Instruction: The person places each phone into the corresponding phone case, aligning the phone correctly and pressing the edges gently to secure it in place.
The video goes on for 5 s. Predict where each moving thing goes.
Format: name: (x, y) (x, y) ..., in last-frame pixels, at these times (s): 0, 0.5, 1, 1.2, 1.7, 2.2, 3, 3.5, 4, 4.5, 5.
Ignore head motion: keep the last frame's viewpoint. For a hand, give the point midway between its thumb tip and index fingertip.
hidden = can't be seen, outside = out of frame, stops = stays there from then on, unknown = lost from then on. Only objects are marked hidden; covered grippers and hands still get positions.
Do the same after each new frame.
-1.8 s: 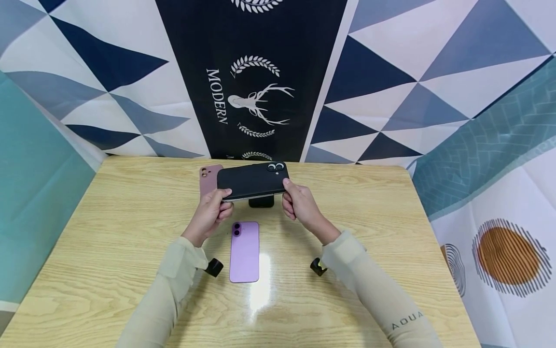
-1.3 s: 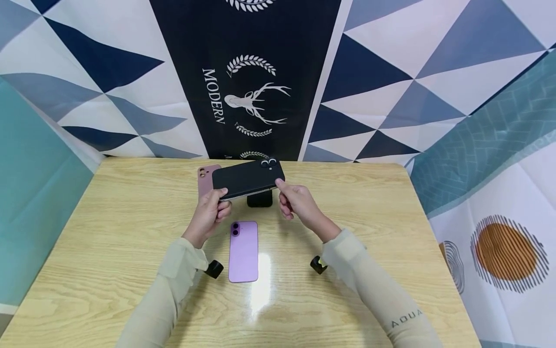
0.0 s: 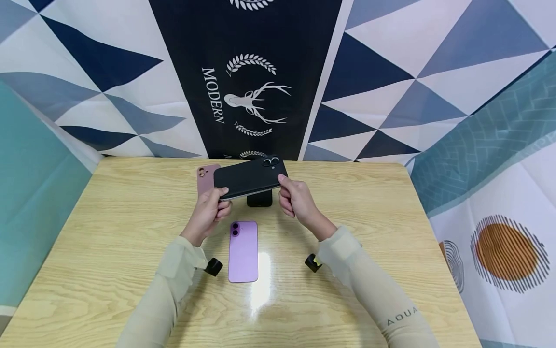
phone in black case: (250, 178) (251, 177) (249, 177) (250, 177) (250, 177) (261, 169) (263, 171) (267, 176) (261, 172) stops
left hand: (232, 196) (233, 196) (231, 194) (231, 194) (232, 195) (247, 195) (246, 193) (251, 199) (245, 193) stops

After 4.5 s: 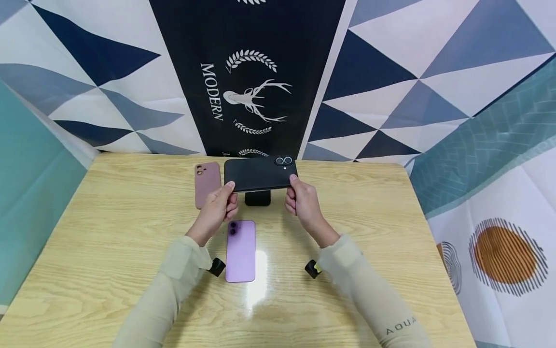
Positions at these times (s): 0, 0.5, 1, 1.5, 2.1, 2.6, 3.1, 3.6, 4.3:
phone in black case: (261, 174) (258, 173) (260, 171) (265, 174) (272, 176) (276, 180) (274, 186) stops
left hand: (242, 193) (241, 192) (240, 192) (243, 193) (251, 195) (255, 196) (257, 196) (252, 193) (257, 196)
right hand: (302, 186) (300, 184) (292, 187) (284, 189) (276, 195) (272, 197) (273, 205) (279, 196) (282, 197)

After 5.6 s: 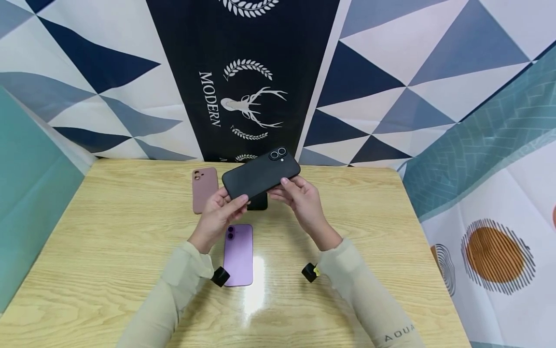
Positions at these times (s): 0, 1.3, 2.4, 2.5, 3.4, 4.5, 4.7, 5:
phone in black case: (261, 174) (270, 184) (267, 190) (267, 190) (273, 190) (281, 188) stops
left hand: (254, 195) (259, 207) (259, 193) (260, 194) (269, 194) (279, 192) stops
right hand: (289, 181) (297, 175) (289, 186) (290, 186) (296, 191) (302, 188) stops

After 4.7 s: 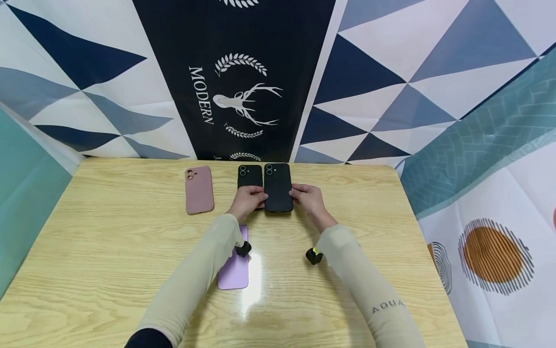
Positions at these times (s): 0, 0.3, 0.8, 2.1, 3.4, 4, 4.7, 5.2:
left hand: (275, 192) (276, 191) (277, 191) (284, 192) (262, 188) (223, 186) (198, 190) (203, 196)
right hand: (300, 187) (299, 186) (301, 187) (302, 190) (303, 195) (281, 218) (259, 232) (251, 236)

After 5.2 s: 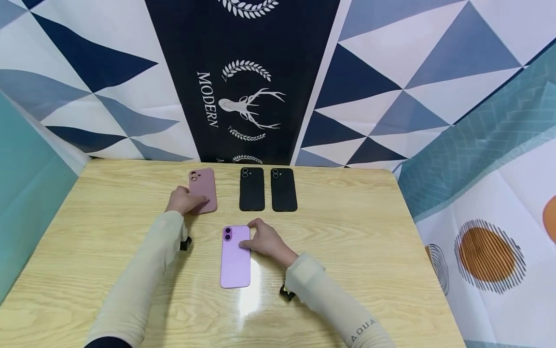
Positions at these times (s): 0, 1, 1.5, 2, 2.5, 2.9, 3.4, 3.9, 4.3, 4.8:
pink phone case: (202, 190) (201, 190) (198, 191) (198, 192) (196, 196) (198, 198) (205, 200) (217, 203) (225, 206) (233, 211)
light purple phone: (235, 256) (236, 256) (232, 258) (233, 255) (238, 253) (243, 252) (248, 245) (250, 238) (251, 234) (253, 229)
left hand: (206, 197) (206, 197) (204, 197) (196, 195) (194, 199) (196, 202) (203, 205) (214, 208) (223, 212) (230, 215)
right hand: (253, 236) (251, 240) (252, 242) (255, 232) (258, 225) (263, 225) (268, 218) (271, 212) (273, 207) (273, 201)

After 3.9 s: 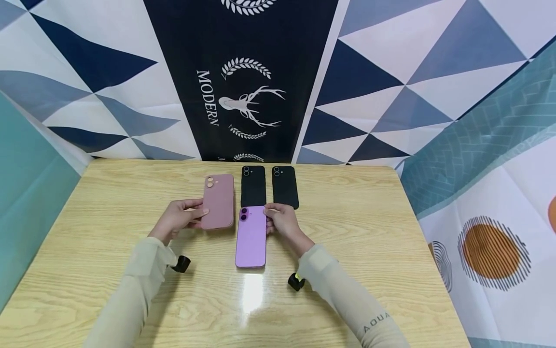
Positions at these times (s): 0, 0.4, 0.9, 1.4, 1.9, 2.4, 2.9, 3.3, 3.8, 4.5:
pink phone case: (218, 202) (226, 205) (234, 209) (241, 213) (245, 215) (247, 215) (249, 214) stops
light purple phone: (251, 237) (253, 232) (254, 228) (260, 225) (262, 223) (264, 221) (267, 215) hidden hidden hidden
left hand: (216, 207) (224, 210) (232, 214) (237, 217) (241, 219) (243, 217) (244, 215) (245, 217) (246, 219) (249, 223)
right hand: (272, 210) (274, 205) (274, 200) (275, 194) (275, 192) (275, 190) (277, 188) (278, 186) (273, 191) (272, 190)

